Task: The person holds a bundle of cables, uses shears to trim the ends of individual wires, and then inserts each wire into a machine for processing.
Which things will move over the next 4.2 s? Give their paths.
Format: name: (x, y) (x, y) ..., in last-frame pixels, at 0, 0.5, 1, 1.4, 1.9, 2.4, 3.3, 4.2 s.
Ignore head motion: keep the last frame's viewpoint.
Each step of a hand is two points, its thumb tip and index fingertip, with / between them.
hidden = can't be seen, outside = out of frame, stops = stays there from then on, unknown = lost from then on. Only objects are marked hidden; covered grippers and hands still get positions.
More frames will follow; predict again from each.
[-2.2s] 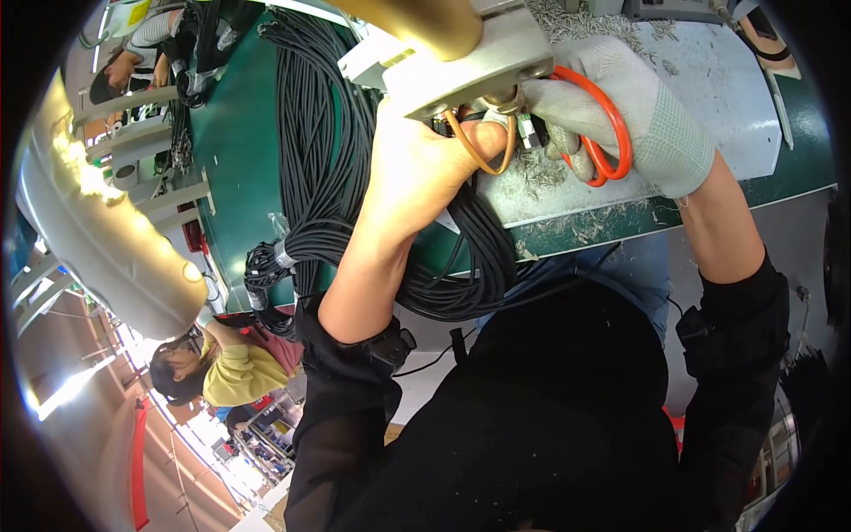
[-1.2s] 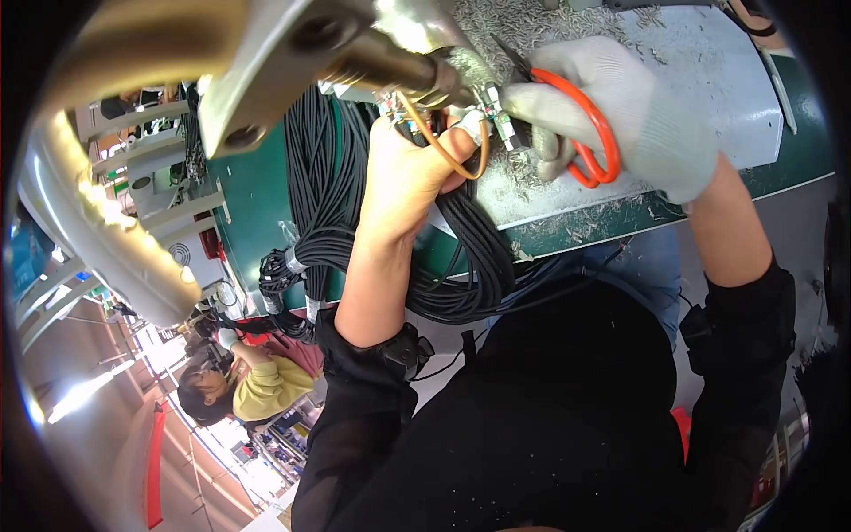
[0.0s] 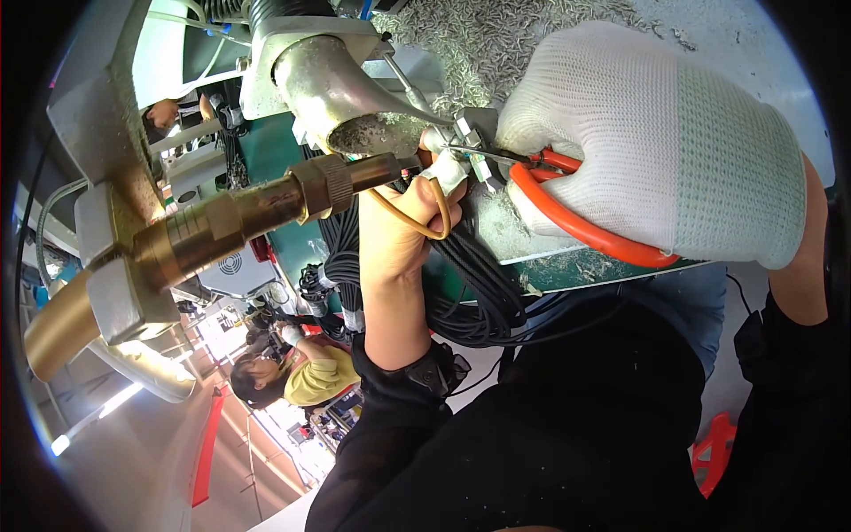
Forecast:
orange-handled shears: (552, 193) (533, 194) (554, 200) (664, 218) (554, 425) (534, 440) (530, 400) (538, 396)
bundle of black cables: (346, 270) (352, 259) (345, 264) (336, 289) (321, 346) (314, 352) (320, 357) (324, 343)
left hand: (445, 160)/(444, 141) (431, 183)/(421, 155) (428, 183)/(425, 158) (467, 261)/(455, 251) (493, 390)/(473, 382) (455, 395)/(462, 377) (494, 396)/(468, 379) (513, 378)/(487, 369)
right hand: (507, 154)/(555, 138) (673, 220)/(691, 206) (562, 125)/(599, 108) (604, 239)/(618, 226) (513, 422)/(521, 405) (489, 431)/(504, 411) (552, 388)/(519, 376) (567, 379)/(527, 363)

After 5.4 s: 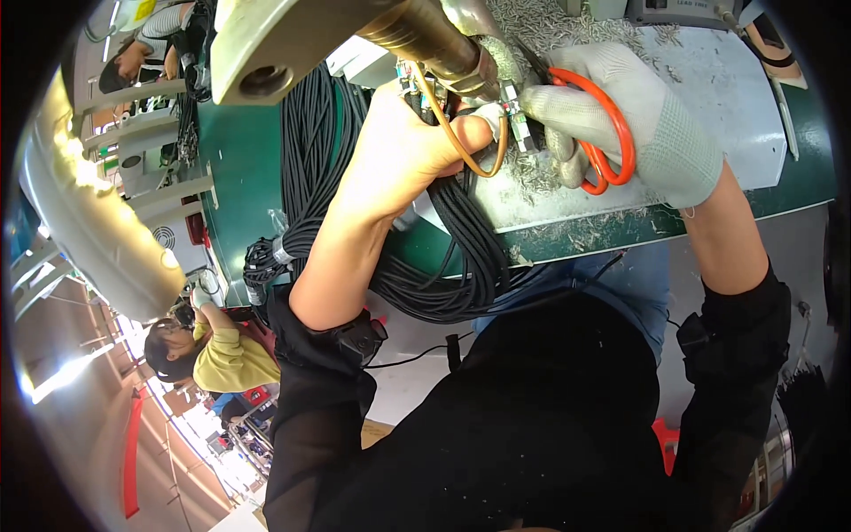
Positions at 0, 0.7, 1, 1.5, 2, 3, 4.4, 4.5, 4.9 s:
orange-handled shears: (585, 104) (576, 102) (589, 112) (578, 104) (577, 103) (577, 104) (630, 158) (647, 158) (665, 152)
bundle of black cables: (306, 237) (313, 236) (310, 233) (310, 235) (310, 239) (312, 241) (323, 232) (322, 232) (317, 236)
left hand: (498, 125)/(476, 119) (500, 135)/(487, 107) (517, 129)/(485, 133) (494, 137)/(489, 117) (497, 130)/(487, 106) (492, 135)/(474, 120) (504, 127)/(498, 119) (494, 133)/(484, 138) (480, 67)/(465, 96)
right hand: (528, 101)/(554, 126) (516, 102)/(537, 125) (527, 91)/(535, 110) (519, 100)/(536, 128) (514, 99)/(534, 128) (519, 101)/(540, 129) (598, 145)/(632, 125) (618, 149)/(639, 140) (632, 151)/(627, 155)

